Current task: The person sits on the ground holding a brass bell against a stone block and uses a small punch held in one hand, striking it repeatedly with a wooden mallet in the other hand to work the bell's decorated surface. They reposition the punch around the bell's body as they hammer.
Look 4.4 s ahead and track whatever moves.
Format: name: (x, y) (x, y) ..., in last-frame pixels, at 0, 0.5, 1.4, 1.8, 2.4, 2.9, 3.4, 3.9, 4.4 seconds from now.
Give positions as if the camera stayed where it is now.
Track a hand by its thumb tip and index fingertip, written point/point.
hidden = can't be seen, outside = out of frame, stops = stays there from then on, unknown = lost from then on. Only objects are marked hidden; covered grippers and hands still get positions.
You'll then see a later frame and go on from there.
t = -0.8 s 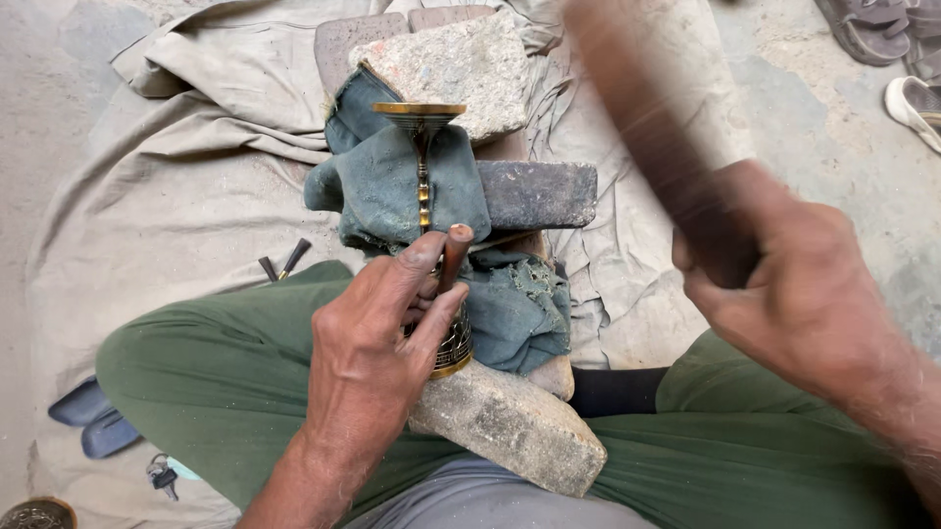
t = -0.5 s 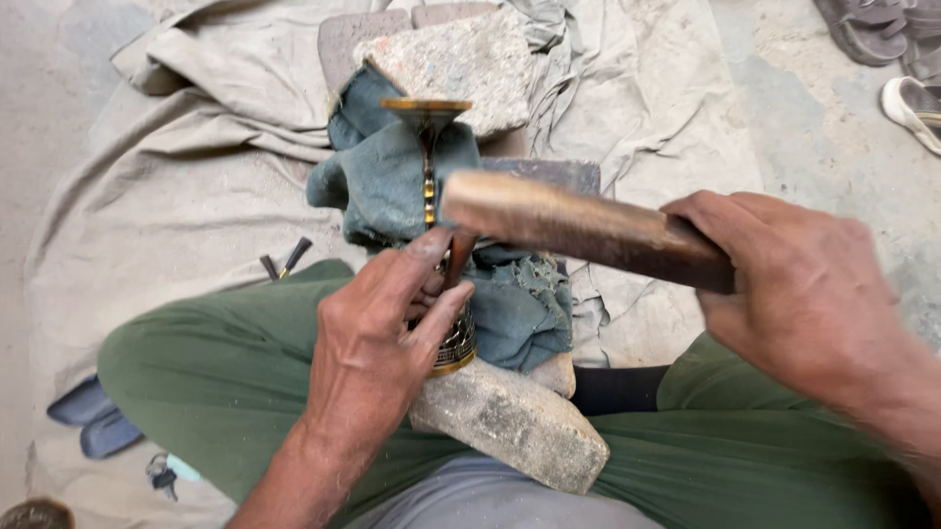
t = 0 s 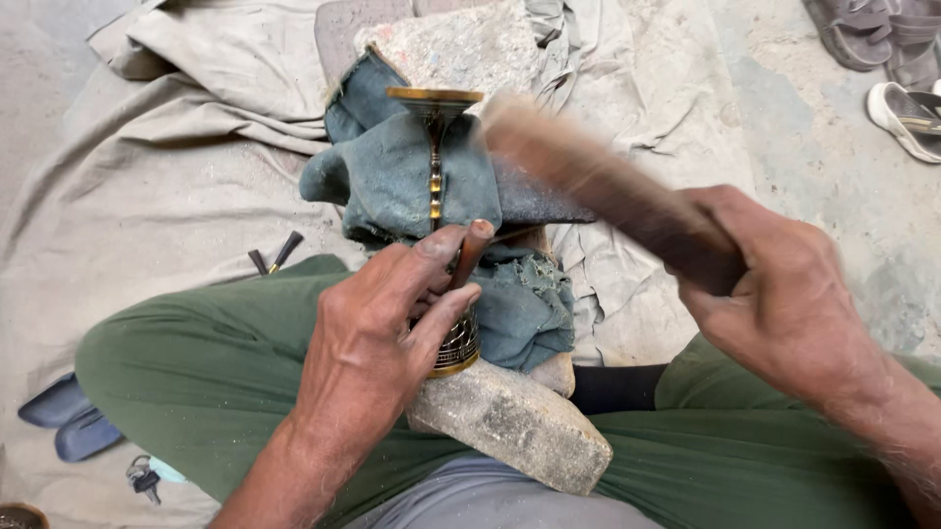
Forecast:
wooden mallet: (617, 198) (608, 202) (617, 172) (640, 192) (675, 166) (642, 223) (700, 152) (673, 125) (741, 99)
right hand: (692, 265)/(675, 212) (705, 267)/(679, 225) (670, 263)/(664, 204) (703, 262)/(706, 225) (711, 264)/(712, 212) (732, 268)/(709, 220) (707, 255)/(724, 218) (696, 236)/(696, 179) (718, 240)/(736, 202)

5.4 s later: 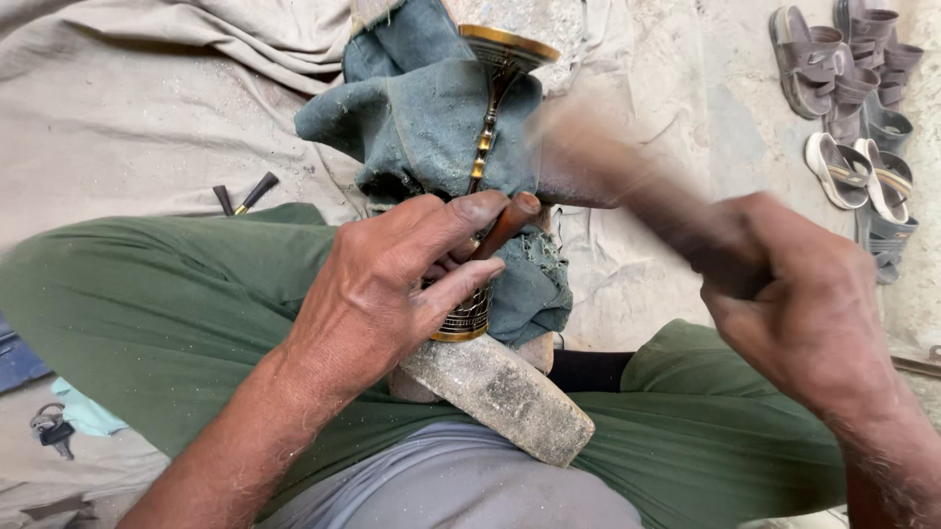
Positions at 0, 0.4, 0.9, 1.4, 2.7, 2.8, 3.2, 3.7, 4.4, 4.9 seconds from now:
wooden mallet: (650, 198) (694, 160) (745, 127) (682, 224) (688, 354) (682, 356) (720, 412) (675, 337) (623, 275) (611, 255)
small reddish-brown punch: (504, 228) (509, 228) (515, 231) (522, 234) hidden hidden hidden hidden (436, 403) hidden
engraved brass bell with stem: (473, 188) (473, 188) (473, 188) (473, 188) (465, 200) (463, 198) (440, 197) (451, 194) stops
left hand: (493, 276)/(497, 204) (495, 275)/(501, 204) (494, 276)/(508, 206) (498, 280)/(514, 206) (467, 309)/(419, 222) (467, 296)/(420, 212) (455, 292)/(422, 223) (631, 474)/(643, 437) (516, 373)/(505, 308) (519, 348)/(525, 293)
right hand: (705, 260)/(714, 225) (714, 259)/(720, 228) (693, 238)/(713, 217) (752, 285)/(751, 244) (556, 335)/(580, 322) (568, 330)/(598, 318) (584, 353)/(619, 348) (574, 314)/(599, 310) (537, 282)/(562, 273) (535, 273)/(556, 263)

